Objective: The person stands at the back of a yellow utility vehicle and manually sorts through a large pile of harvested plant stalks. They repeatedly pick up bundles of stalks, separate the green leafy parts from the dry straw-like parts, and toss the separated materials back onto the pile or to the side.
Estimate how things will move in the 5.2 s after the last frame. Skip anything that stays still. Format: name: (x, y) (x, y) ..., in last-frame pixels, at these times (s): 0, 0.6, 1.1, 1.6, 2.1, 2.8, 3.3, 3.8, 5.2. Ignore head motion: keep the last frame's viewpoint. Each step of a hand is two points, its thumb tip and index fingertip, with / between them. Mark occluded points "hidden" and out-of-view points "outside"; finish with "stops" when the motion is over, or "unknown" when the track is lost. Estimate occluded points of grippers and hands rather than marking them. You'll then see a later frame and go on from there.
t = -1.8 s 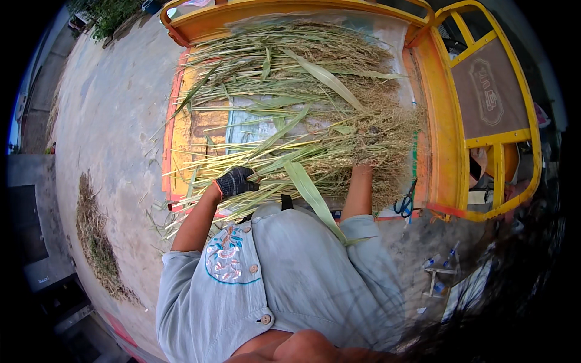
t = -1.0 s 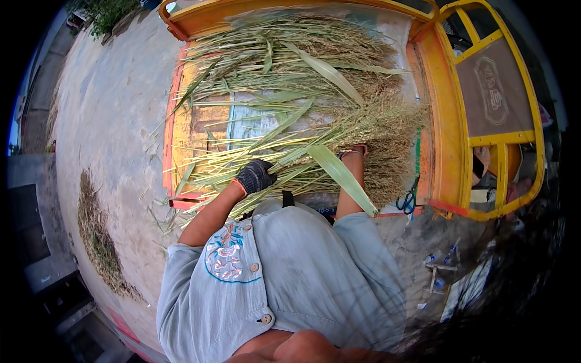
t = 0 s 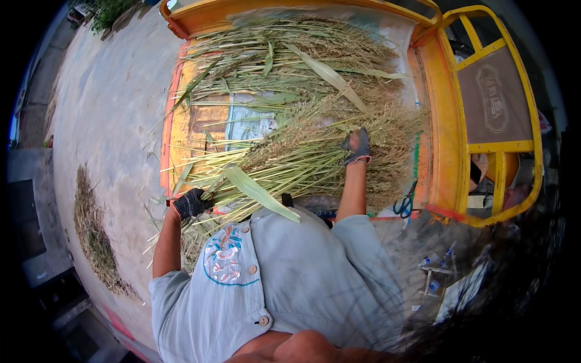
bundle of leafy sorghum stalks: (238, 170) (251, 116) (296, 131) (292, 127) (265, 126) (225, 122) (221, 117) (224, 135) (195, 123)
bunch of stripped sorghum stalks: (338, 147) (330, 146) (324, 151) (322, 148) (330, 145) (355, 149) (345, 146) (345, 149) (332, 144)
left hand: (210, 204)/(209, 205) (240, 151)/(246, 156) (282, 156)/(278, 168) (279, 160)/(278, 162) (251, 167)/(250, 172) (218, 172)/(213, 177) (219, 164)/(216, 166) (220, 176)/(220, 179) (209, 156)/(209, 159)
right hand: (363, 130)/(352, 124) (349, 128)/(345, 127) (333, 126)/(331, 129) (331, 125)/(326, 125) (344, 120)/(338, 122) (387, 136)/(379, 135) (375, 126)/(370, 130) (383, 131)/(376, 133) (371, 122)/(360, 126)

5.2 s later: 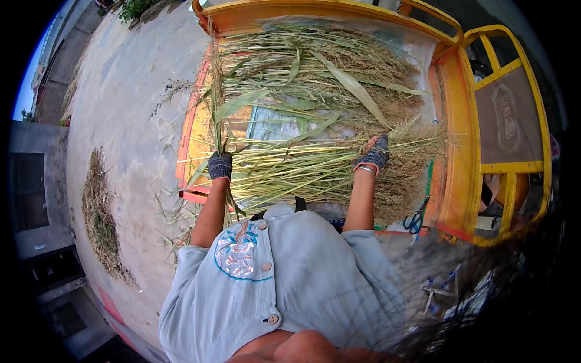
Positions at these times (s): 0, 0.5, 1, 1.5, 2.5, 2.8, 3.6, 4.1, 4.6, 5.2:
bundle of leafy sorghum stalks: (218, 118) (269, 136) (245, 112) (296, 130) (291, 128) (298, 136) (297, 133) (301, 131) (226, 133) (288, 126)
bunch of stripped sorghum stalks: (350, 152) (358, 158) (349, 147) (322, 139) (347, 143) (336, 146) (328, 141) (331, 142) (357, 151) (339, 137)
left hand: (228, 152)/(227, 154) (237, 156)/(230, 156) (240, 149)/(240, 156) (285, 169)/(288, 172) (275, 159)/(272, 165) (282, 162)/(280, 171) (285, 161)/(286, 166) (285, 160)/(283, 165) (222, 167)/(221, 173) (272, 154)/(276, 162)
right hand: (389, 134)/(377, 137) (392, 147)/(384, 147) (362, 131)/(359, 130) (319, 126)/(313, 126) (358, 122)/(350, 128) (347, 121)/(339, 122) (339, 122)/(331, 124) (342, 125)/(335, 125) (387, 139)/(381, 137) (339, 119)/(335, 118)

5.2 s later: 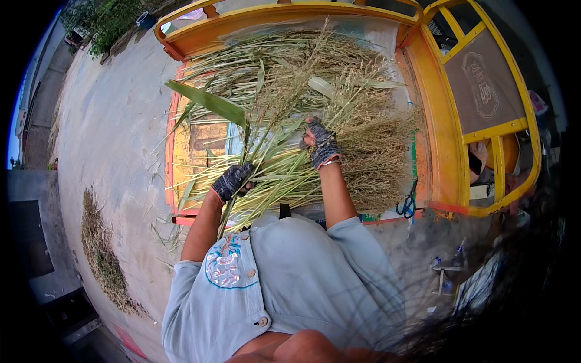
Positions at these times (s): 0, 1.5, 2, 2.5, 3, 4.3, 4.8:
bundle of leafy sorghum stalks: (261, 136) (276, 133) (290, 141) (283, 146) (280, 157) (269, 166) (207, 187)
bunch of stripped sorghum stalks: (313, 138) (319, 130) (323, 133) (325, 139) (326, 136) (337, 143) (332, 141)
left hand: (249, 166)/(255, 173) (266, 155)/(262, 167) (281, 160)/(275, 168) (260, 176)/(263, 171) (260, 182)/(259, 181) (255, 189)/(254, 197) (185, 212)/(187, 216)
right hand: (310, 120)/(306, 120) (318, 111)/(314, 111) (332, 114)/(326, 117) (334, 117)/(326, 116) (339, 115)/(331, 119) (356, 115)/(347, 123) (359, 117)/(355, 127)

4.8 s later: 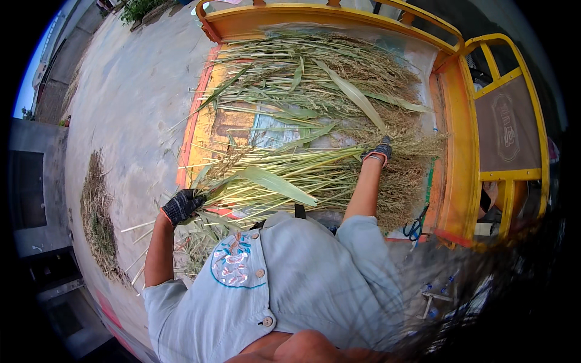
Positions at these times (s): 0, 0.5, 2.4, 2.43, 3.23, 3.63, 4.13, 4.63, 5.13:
bundle of leafy sorghum stalks: (227, 177) (264, 111) hidden hidden hidden hidden hidden hidden hidden
bunch of stripped sorghum stalks: (356, 152) (345, 137) hidden hidden hidden hidden hidden hidden hidden
single long sorghum stalk: hidden hidden (306, 152) (306, 152) (321, 147) (304, 91) (299, 56) (336, 92) (290, 86)
green leaf with sheath: hidden hidden (357, 159) (357, 159) (362, 157) (366, 115) (375, 60) (382, 33) (336, 33)
left hand: (200, 198)/(201, 203) (253, 133)/(249, 126) (214, 152)/(211, 153) (228, 149)/(225, 149) (261, 141)/(261, 140) (247, 99)/(252, 88) (207, 105)/(209, 95) (260, 156)/(260, 154) (241, 163)/(239, 161)
right hand: (386, 133)/(380, 142) (358, 119)/(354, 128) (387, 167)/(378, 162) (388, 168)/(379, 162) (389, 173)/(383, 174) (378, 152)/(370, 152) (366, 147)/(362, 157) (403, 197)/(399, 199) (404, 226)/(405, 229)

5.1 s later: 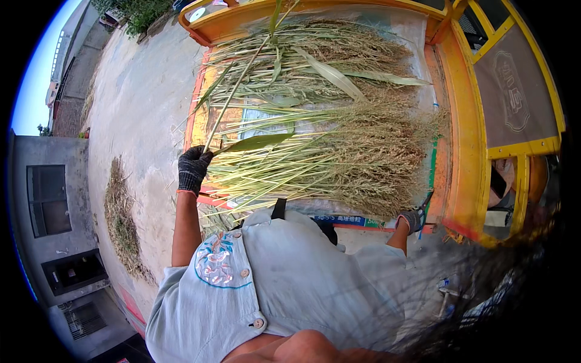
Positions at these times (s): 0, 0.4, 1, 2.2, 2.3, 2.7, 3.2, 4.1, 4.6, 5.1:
single long sorghum stalk: (243, 77) (288, 103) (327, 125) (318, 148) (317, 146) (329, 134) (337, 121) (347, 113) (322, 150) (290, 175)
blue-handled scissors: (424, 208) (423, 208) (362, 198) (276, 193) (273, 191) (278, 188) (421, 201) (413, 208) stops
stalk end piece with leaf: hidden hidden hidden hidden hidden (250, 163) (163, 217) hidden hidden hidden
green leaf with sheath: (275, 16) (336, 27) (391, 102) (387, 117) (386, 110) (377, 96) (353, 86) (353, 89) (327, 128) (259, 168)
left hand: (210, 154)/(209, 152) (241, 170)/(246, 163) (272, 168)/(268, 165) (263, 184)/(260, 182) (263, 184)/(260, 182) (266, 183)/(263, 183) (152, 232)/(150, 239) (313, 133)/(312, 127) (266, 177)/(265, 170) (268, 184)/(270, 191)
right hand: (407, 214)/(409, 218) (413, 214)/(422, 216) (364, 198)/(358, 195) (264, 201)/(272, 188) (264, 201)/(271, 187) (271, 199)/(279, 193) (410, 200)/(417, 200) (396, 228)/(399, 227) (370, 122)/(364, 120) (325, 137)/(316, 140)

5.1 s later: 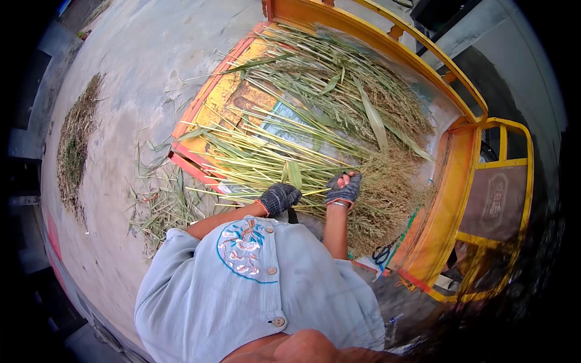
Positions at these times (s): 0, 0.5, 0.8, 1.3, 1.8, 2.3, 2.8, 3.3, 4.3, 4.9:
green leaf with sheath: (293, 174) (303, 170) (300, 169) (243, 179) hidden hidden hidden hidden hidden hidden
short green leaf: (192, 134) (192, 134) (192, 134) (192, 134) (192, 134) (192, 134) (192, 134) (202, 132) (208, 142) (137, 170)
left hand: (298, 194)/(293, 199) (295, 189)/(288, 200) (283, 197)/(286, 192) (222, 200)/(222, 202) (185, 172)/(180, 170) (271, 164)/(268, 162) (222, 157)/(221, 155) (195, 132)/(196, 131) (194, 147)/(189, 143) (136, 164)/(133, 178)
right hand: (358, 174)/(351, 173) (353, 164)/(347, 164) (355, 167)/(350, 170) (379, 182)/(372, 181) (361, 171)/(357, 173) (303, 204)/(310, 200) (304, 193)/(311, 187) (297, 198)/(314, 180) (300, 195)/(318, 186) (324, 155)/(332, 152)

